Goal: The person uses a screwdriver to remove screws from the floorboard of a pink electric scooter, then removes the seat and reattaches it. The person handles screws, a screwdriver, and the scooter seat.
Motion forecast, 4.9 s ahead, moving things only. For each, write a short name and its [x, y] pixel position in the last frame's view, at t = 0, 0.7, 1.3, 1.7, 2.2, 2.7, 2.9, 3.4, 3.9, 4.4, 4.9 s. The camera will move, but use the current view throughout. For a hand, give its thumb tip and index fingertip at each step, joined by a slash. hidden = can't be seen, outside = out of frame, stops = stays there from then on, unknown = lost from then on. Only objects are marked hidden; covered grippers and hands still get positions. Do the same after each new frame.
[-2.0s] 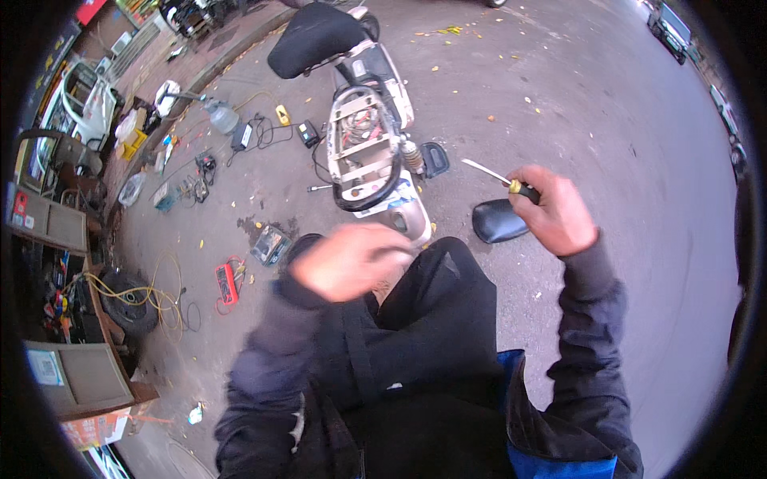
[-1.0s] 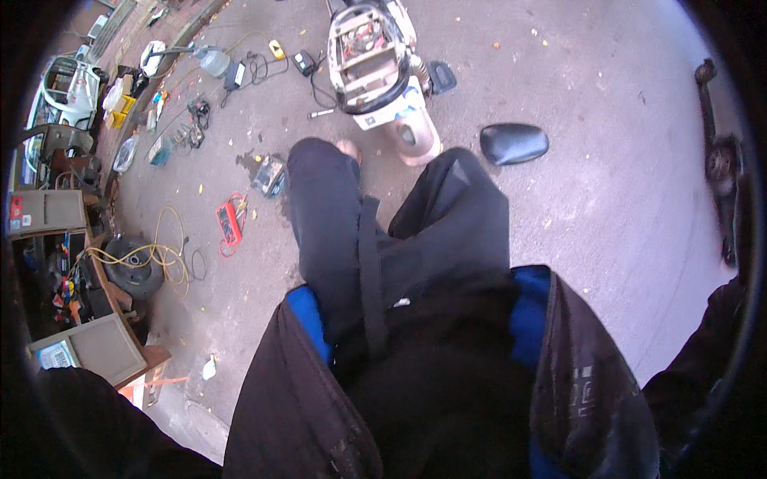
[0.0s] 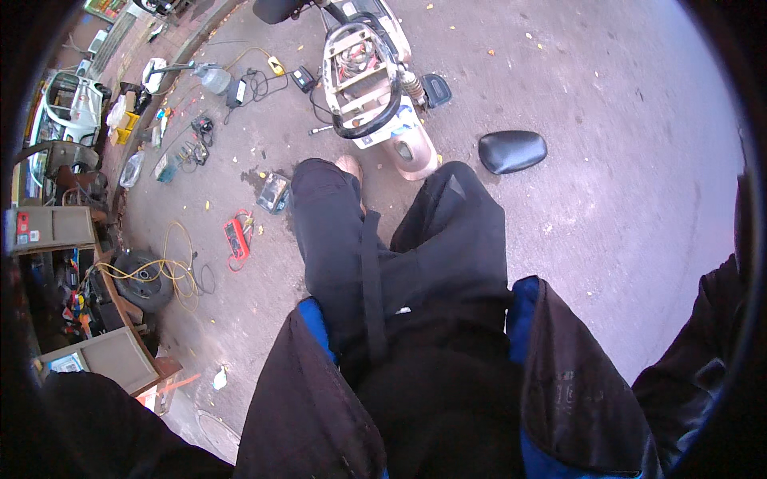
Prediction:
green and yellow screwdriver: hidden hidden hidden hidden [559, 184] [512, 186] [513, 182] [546, 145] [421, 60] [403, 46] outside
black scooter seat pad: [512, 151] [512, 151] [512, 151] [512, 151] [512, 151] [511, 153] [511, 152] [530, 109] [366, 66] [365, 63] [337, 15]
left hand: [267, 181]/[267, 145] [248, 178]/[246, 140] [151, 184]/[140, 131] [142, 108]/[141, 56] [394, 126]/[379, 121] [384, 145]/[355, 147] [384, 147]/[357, 147] [397, 135]/[375, 139] [322, 80]/[326, 74] [329, 71]/[321, 73] [271, 43]/[288, 44]
right hand: [480, 259]/[473, 240] [484, 254]/[478, 234] [583, 188]/[576, 155] [693, 92]/[694, 59] [550, 184]/[550, 186] [507, 167]/[505, 183] [505, 163]/[505, 178] [539, 128]/[538, 133] [402, 60]/[402, 69] [383, 49]/[395, 52] outside

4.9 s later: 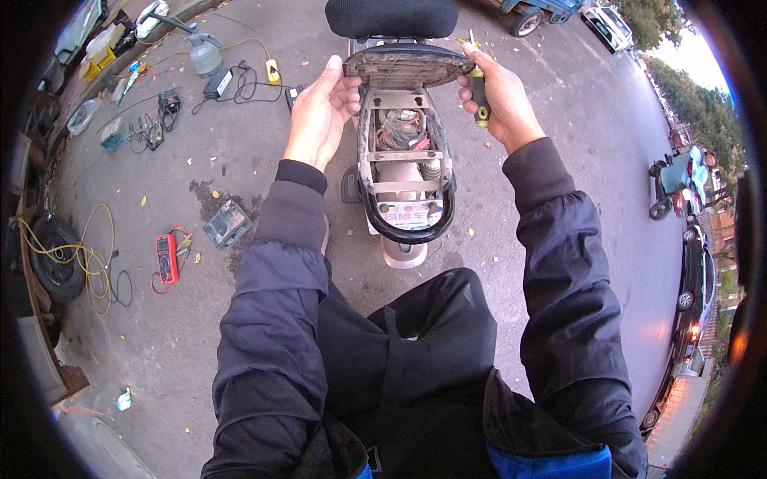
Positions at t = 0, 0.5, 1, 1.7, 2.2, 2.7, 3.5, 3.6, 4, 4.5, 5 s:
green and yellow screwdriver: [477, 74] [478, 80] [479, 88] [456, 144] [455, 148] [426, 86] [412, 108] [415, 112] [499, 260] [493, 294] [431, 241]
black scooter seat pad: [407, 66] [409, 68] [410, 74] [400, 137] [399, 138] [403, 139] [402, 152] [402, 151] [379, 146] [329, 128] [345, 139]
left hand: [333, 62]/[347, 73] [337, 61]/[349, 73] [342, 66]/[350, 78] [380, 145]/[360, 125] [388, 152]/[354, 127] [392, 148]/[357, 125] [381, 142]/[356, 121] [379, 132]/[357, 114] [414, 104]/[390, 77] [413, 92]/[382, 72] [424, 108]/[389, 76]
right hand: [467, 51]/[460, 67] [470, 53]/[460, 69] [469, 64]/[462, 79] [441, 149]/[446, 139] [441, 154]/[450, 144] [403, 95]/[418, 79] [389, 117]/[414, 93] [391, 121]/[416, 95] [488, 256]/[491, 236] [487, 291]/[483, 292] [432, 246]/[433, 239]

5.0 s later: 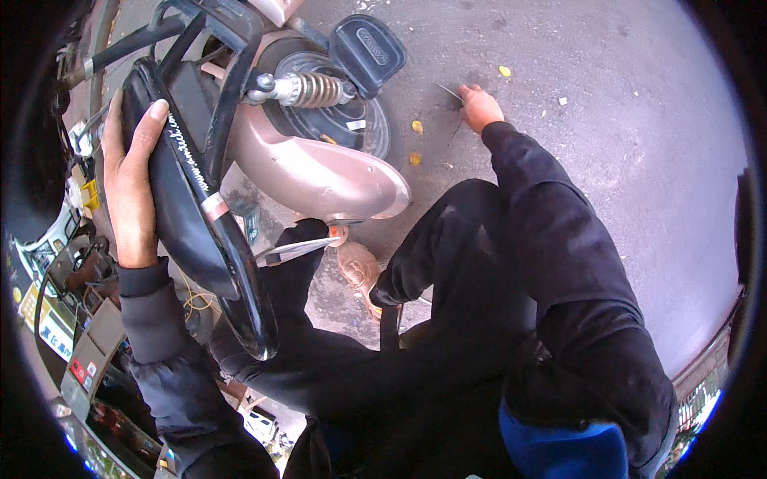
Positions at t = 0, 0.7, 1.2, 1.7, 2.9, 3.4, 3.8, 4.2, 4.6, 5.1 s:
green and yellow screwdriver: [459, 98] [453, 98] [475, 100] [523, 102] [623, 237] [285, 376] [373, 374] [336, 365] [311, 359] [333, 366]
black scooter seat pad: [177, 192] [199, 178] [218, 166] [204, 178] [204, 186] [177, 195] stops
small metal screw: hidden hidden hidden hidden hidden [272, 351] [344, 346] [213, 336] [220, 328] [234, 350]
left hand: [152, 104]/[125, 94] [178, 111]/[127, 95] [195, 100]/[136, 88] [191, 136]/[151, 89] [175, 174]/[169, 128] [240, 343]/[286, 336] [329, 337]/[349, 328] [208, 335]/[214, 332] [210, 327]/[214, 322] [219, 351]/[232, 343]
right hand: [462, 105]/[461, 93] [455, 108]/[455, 101] [468, 109]/[472, 104] [506, 108]/[508, 111] [563, 225]/[554, 195] [278, 372]/[273, 356] [344, 361]/[323, 353] [344, 378]/[306, 335] [326, 373]/[301, 344] [337, 377]/[327, 353]

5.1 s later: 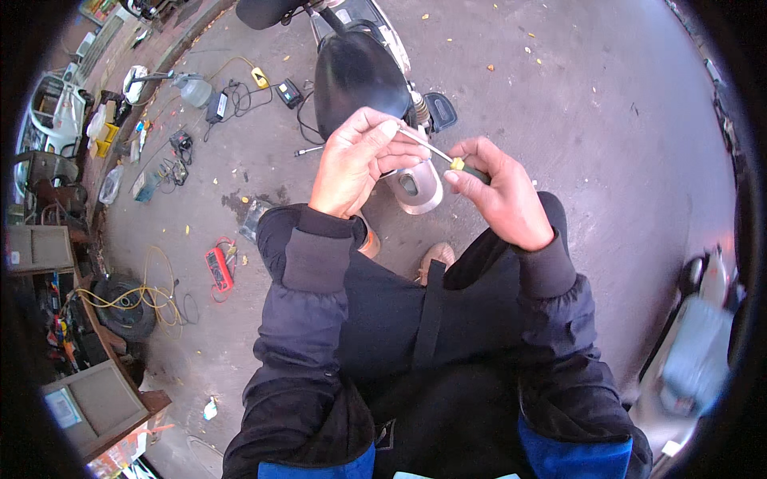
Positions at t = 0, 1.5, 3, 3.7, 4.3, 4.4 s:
green and yellow screwdriver: [454, 162] [423, 142] [401, 132] [390, 119] stops
black scooter seat pad: [360, 86] [293, 114] [324, 89] [323, 83] stops
left hand: [388, 123]/[399, 126] [334, 33]/[315, 37] [354, 136]/[346, 70] stops
right hand: [451, 176]/[451, 155] [448, 150]/[441, 145] [425, 139]/[416, 135] [414, 129]/[404, 123] [410, 125]/[399, 120] [407, 125]/[396, 117]

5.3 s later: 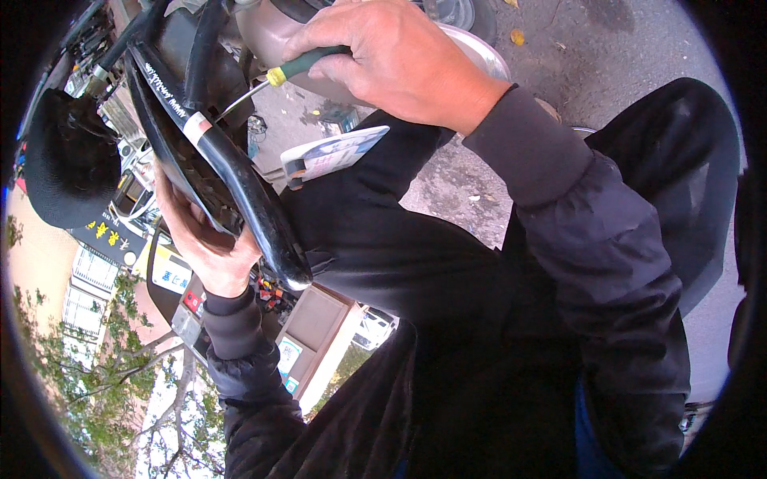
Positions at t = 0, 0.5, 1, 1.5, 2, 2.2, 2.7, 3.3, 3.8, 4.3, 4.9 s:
black scooter seat pad: [177, 150] [185, 148] [180, 147] [178, 141] [175, 143] [174, 142] [175, 142] [176, 142] [174, 145] [176, 144] [180, 133]
left hand: [259, 202]/[161, 154] [267, 204]/[164, 154] [263, 203]/[162, 152] [265, 205]/[164, 151] [263, 202]/[162, 150] [262, 201]/[160, 151] [266, 201]/[163, 152] [266, 202]/[161, 153] [260, 206]/[156, 157] [265, 198]/[159, 153] [276, 195]/[168, 146]
right hand: [318, 63]/[296, 57] [316, 60]/[294, 49] [314, 68]/[300, 44] [319, 72]/[298, 52] [317, 73]/[294, 53] [318, 69]/[294, 51] [317, 64]/[294, 51] [307, 68]/[288, 51] [302, 53]/[280, 42] [310, 51]/[282, 38] [322, 53]/[306, 36]

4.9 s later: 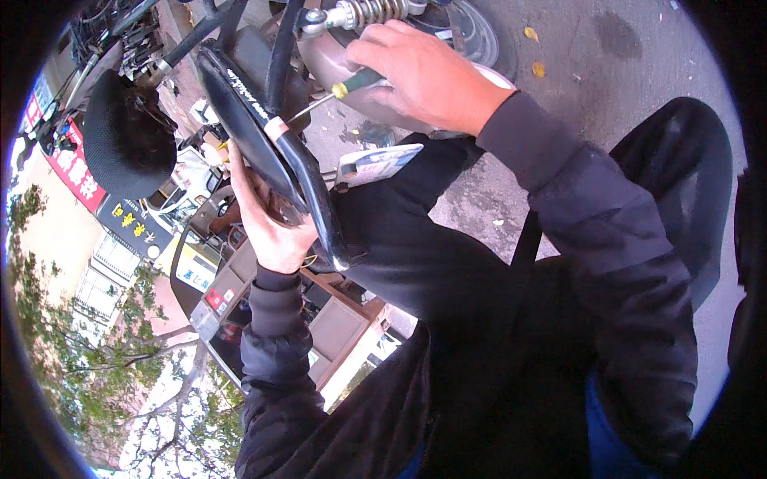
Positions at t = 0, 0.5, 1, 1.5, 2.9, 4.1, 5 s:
green and yellow screwdriver: [338, 91] [345, 92] [356, 89] [359, 83] [376, 54] [369, 59] [367, 59]
black scooter seat pad: [248, 132] [252, 128] [252, 126] [252, 127] [253, 112] stops
left hand: [325, 194]/[234, 142] [344, 205]/[242, 135] [338, 210]/[245, 133] [340, 205]/[249, 130] [348, 171]/[254, 115] [348, 169]/[246, 117] [345, 170]/[248, 117]
right hand: [371, 81]/[360, 66] [383, 88]/[366, 65] [391, 93]/[376, 69] [392, 92]/[380, 69] [400, 66]/[380, 42] [395, 62]/[380, 42] [396, 66]/[378, 49]

